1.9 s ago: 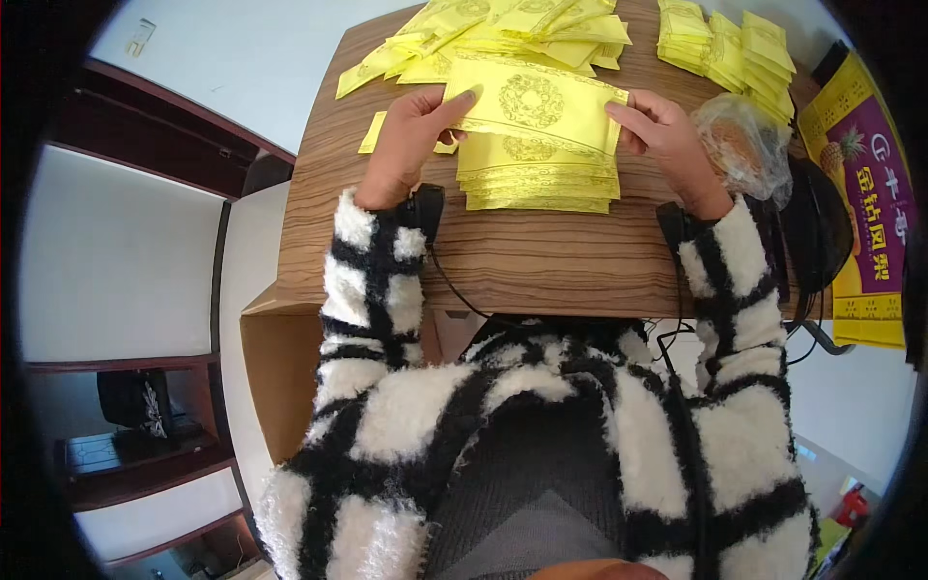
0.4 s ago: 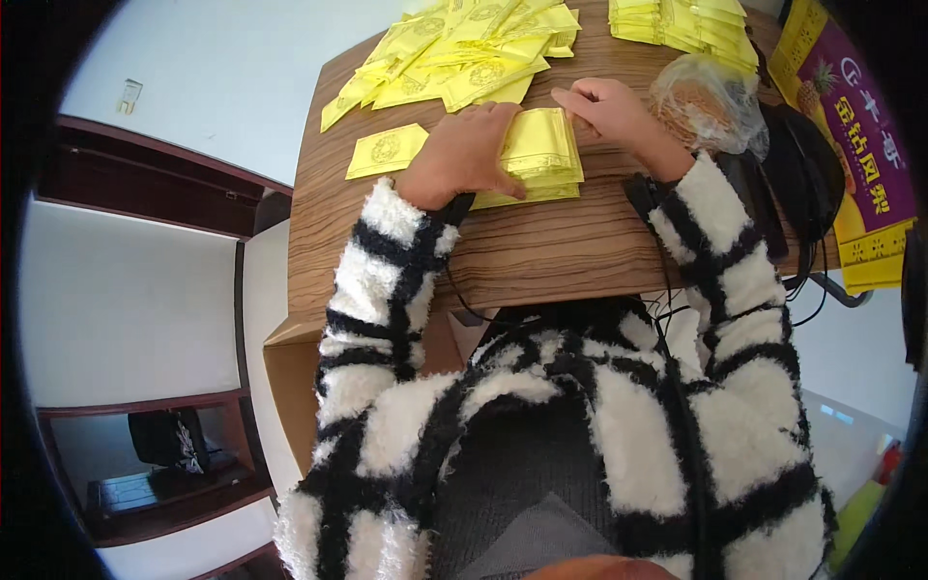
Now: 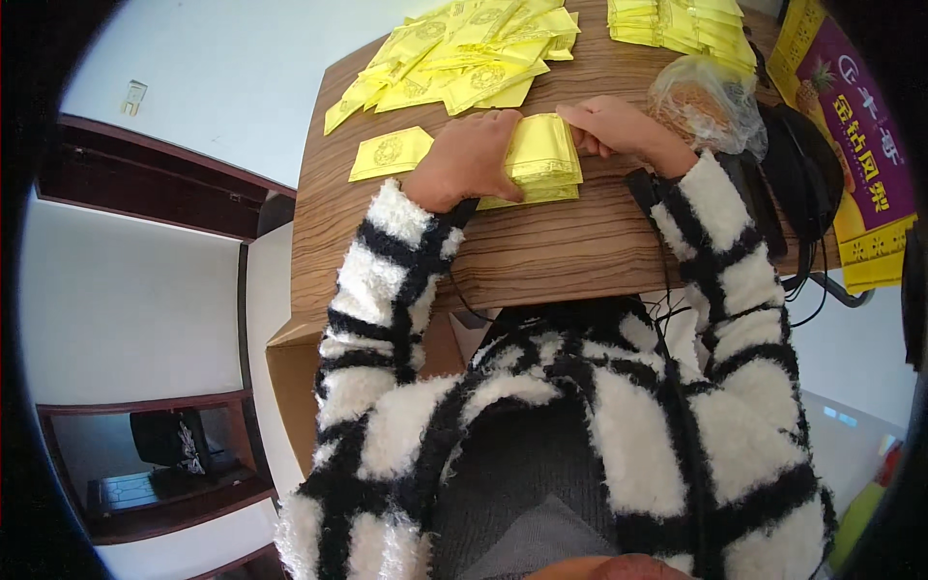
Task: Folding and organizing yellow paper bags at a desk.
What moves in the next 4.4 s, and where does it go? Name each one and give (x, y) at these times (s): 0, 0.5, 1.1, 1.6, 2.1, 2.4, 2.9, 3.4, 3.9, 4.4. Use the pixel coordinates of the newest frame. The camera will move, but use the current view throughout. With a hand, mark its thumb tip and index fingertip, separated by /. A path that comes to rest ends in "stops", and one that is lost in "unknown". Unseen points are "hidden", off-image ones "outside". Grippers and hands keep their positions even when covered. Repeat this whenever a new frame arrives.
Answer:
stack of yellow paper bags: (531, 164) (525, 169) (525, 176) (516, 177) (491, 187) (491, 187) (491, 187) (507, 174) (521, 187) (526, 166)
yellow paper bag: (525, 144) (522, 149) (520, 156) (511, 153) (484, 165) (484, 165) (484, 165) (506, 155) hidden hidden
left hand: (519, 190)/(513, 126) (512, 197)/(517, 131) (509, 209)/(513, 139) (505, 212)/(504, 112) (360, 151)/(356, 125) (350, 162)/(348, 140) (436, 157)/(439, 128) (508, 178)/(516, 150) (517, 202)/(534, 148) (525, 193)/(515, 138)
right hand: (555, 108)/(580, 139) (549, 124)/(571, 150) (546, 130)/(567, 158) (545, 120)/(573, 155) (540, 127)/(570, 158) unknown

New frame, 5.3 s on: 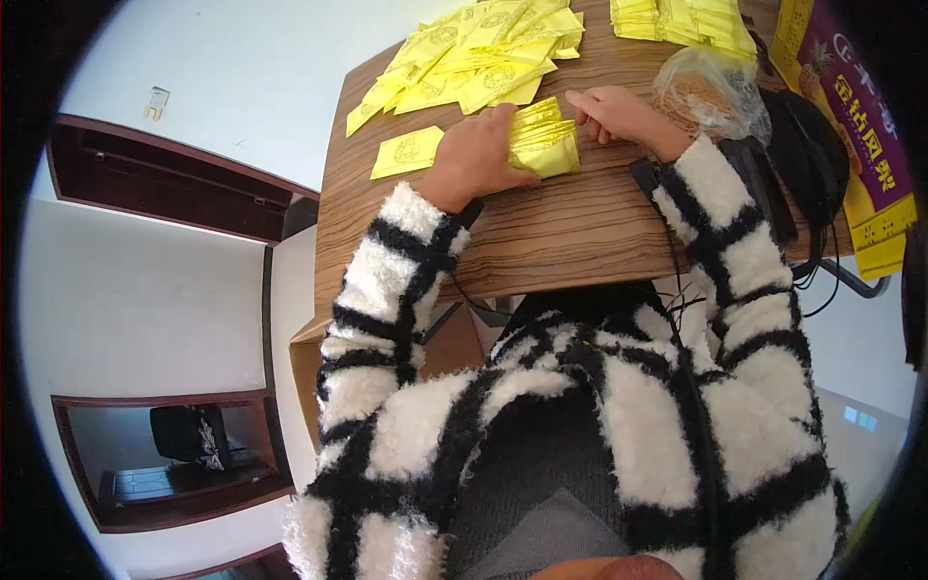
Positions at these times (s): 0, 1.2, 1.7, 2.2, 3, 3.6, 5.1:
stack of yellow paper bags: (525, 145) (505, 175) (493, 185) (468, 203) (295, 197) (305, 179) (377, 109)
yellow paper bag: (407, 152) (407, 152) (407, 152) (407, 152) (407, 152) (431, 159) hidden
left hand: (528, 172)/(503, 121) (486, 191)/(477, 165) (472, 211)/(466, 176) (448, 221)/(444, 186) (267, 211)/(276, 183) (275, 189)/(289, 162) (347, 125)/(374, 95)
right hand: (567, 92)/(583, 120) (538, 121)/(556, 146) (522, 133)/(543, 153) (519, 156)/(530, 174) (381, 192)/(397, 180) (388, 181)/(393, 159) (421, 94)/(422, 92)

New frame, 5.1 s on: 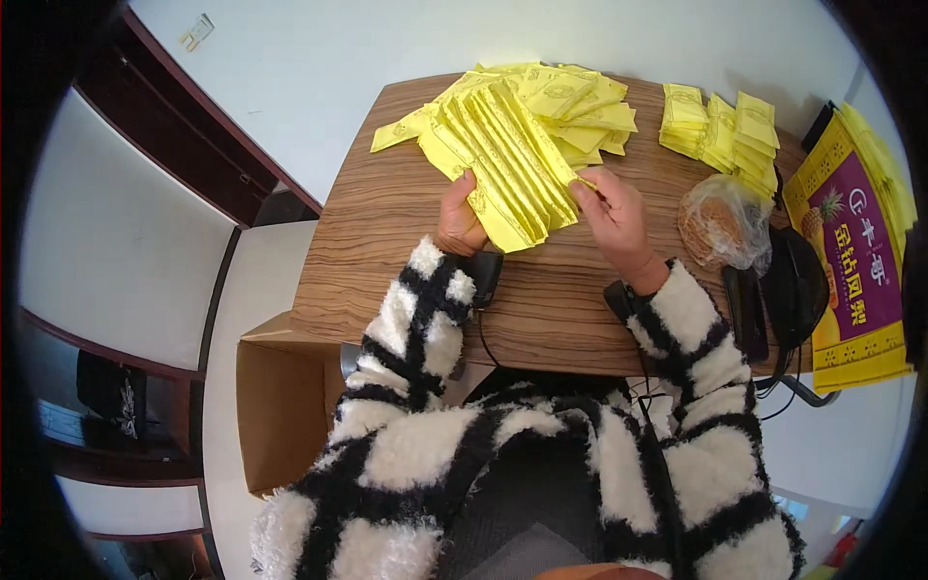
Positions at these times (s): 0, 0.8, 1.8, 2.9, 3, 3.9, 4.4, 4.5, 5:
stack of yellow paper bags: (497, 164) (490, 163) (495, 171) (545, 199) (545, 199) (547, 209) stops
right hand: (578, 185)/(575, 181) (564, 202)/(570, 216) (552, 223)/(566, 242) (589, 185)/(580, 182) (591, 186)/(580, 181) (587, 199)/(576, 185) (577, 203)/(573, 183) (570, 208)/(571, 183) (563, 214)/(569, 180)

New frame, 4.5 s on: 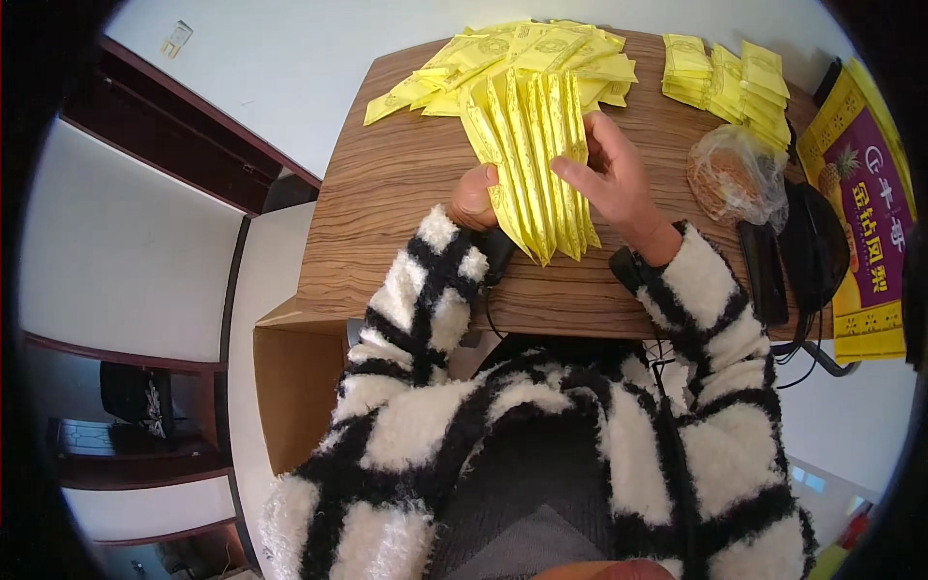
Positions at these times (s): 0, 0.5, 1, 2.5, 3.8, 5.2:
stack of yellow paper bags: (531, 164) (530, 166) (528, 168) (437, 147) (484, 148) (564, 188)
left hand: (486, 166)/(540, 135) (487, 170)/(541, 141) (489, 173)/(537, 134) (420, 123)/(444, 108) (471, 146)/(488, 121) (587, 205)/(568, 135)
right hand: (556, 160)/(556, 134) (549, 168)/(553, 130) (548, 169)/(555, 127) (530, 193)/(545, 194) (601, 115)/(601, 88) (643, 132)/(636, 111)

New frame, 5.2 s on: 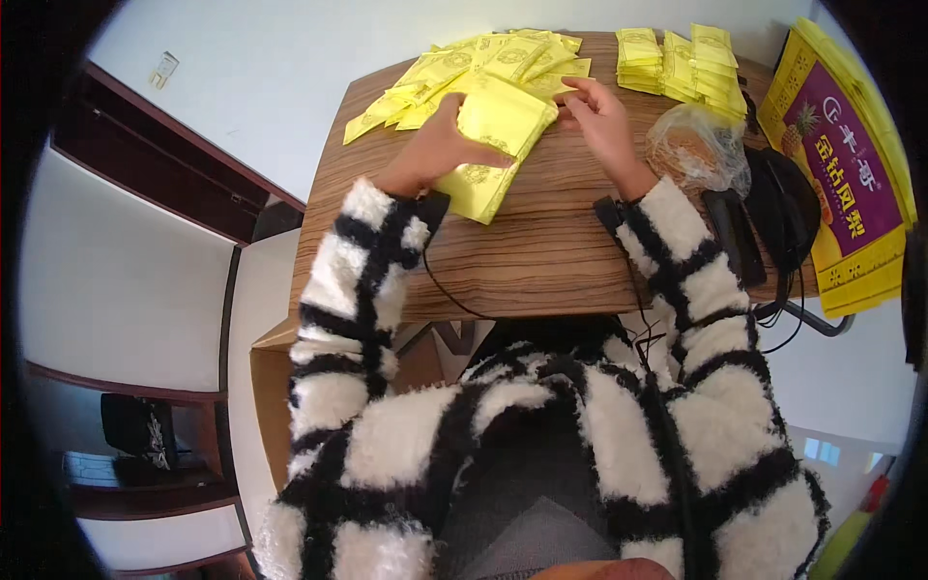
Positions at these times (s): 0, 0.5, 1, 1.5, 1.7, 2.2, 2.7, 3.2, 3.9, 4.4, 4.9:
stack of yellow paper bags: (493, 145) (518, 189) (528, 188) (525, 191) (522, 193) (520, 187) (522, 188) (523, 186) (495, 135) (494, 135) (504, 147)
left hand: (511, 153)/(495, 103) (517, 213)/(509, 153) (520, 212)/(509, 153) (531, 214)/(514, 158) (525, 214)/(511, 153) (514, 215)/(504, 157) (514, 210)/(508, 164) (516, 212)/(509, 163) (499, 144)/(500, 113) (475, 131)/(502, 117) (501, 134)/(518, 129)
right hand: (568, 95)/(562, 80) (575, 114)/(567, 101) (568, 125)/(559, 115) (565, 130)/(557, 125) (561, 132)/(555, 130) (557, 139)/(551, 136) (561, 132)/(556, 130) (564, 133)/(559, 129) (561, 121)/(554, 119) (519, 103)/(506, 99) (506, 122)/(511, 111)

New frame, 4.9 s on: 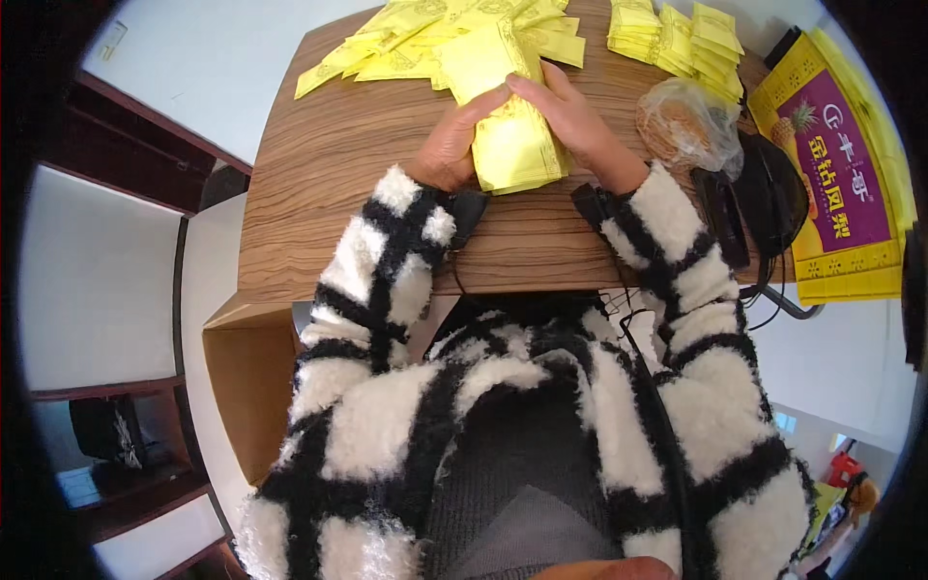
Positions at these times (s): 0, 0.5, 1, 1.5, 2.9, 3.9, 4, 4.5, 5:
stack of yellow paper bags: (502, 109) (498, 97) (450, 99) (455, 98) (475, 106) (553, 134) (542, 133) (510, 160) (479, 185)
left hand: (501, 94)/(517, 89) (501, 80)/(516, 76) (440, 72)/(455, 64) (449, 73)/(462, 65) (456, 102)/(492, 81) (554, 150)/(572, 100) (551, 155)/(564, 101) (523, 183)/(494, 112) (503, 209)/(468, 135)
right hand: (511, 80)/(510, 66) (516, 79)/(517, 76) (644, 88)/(649, 82) (686, 124)/(692, 119) (538, 75)/(540, 78) (602, 164)/(594, 148) (608, 165)/(594, 136) (542, 185)/(524, 64) (486, 205)/(463, 114)

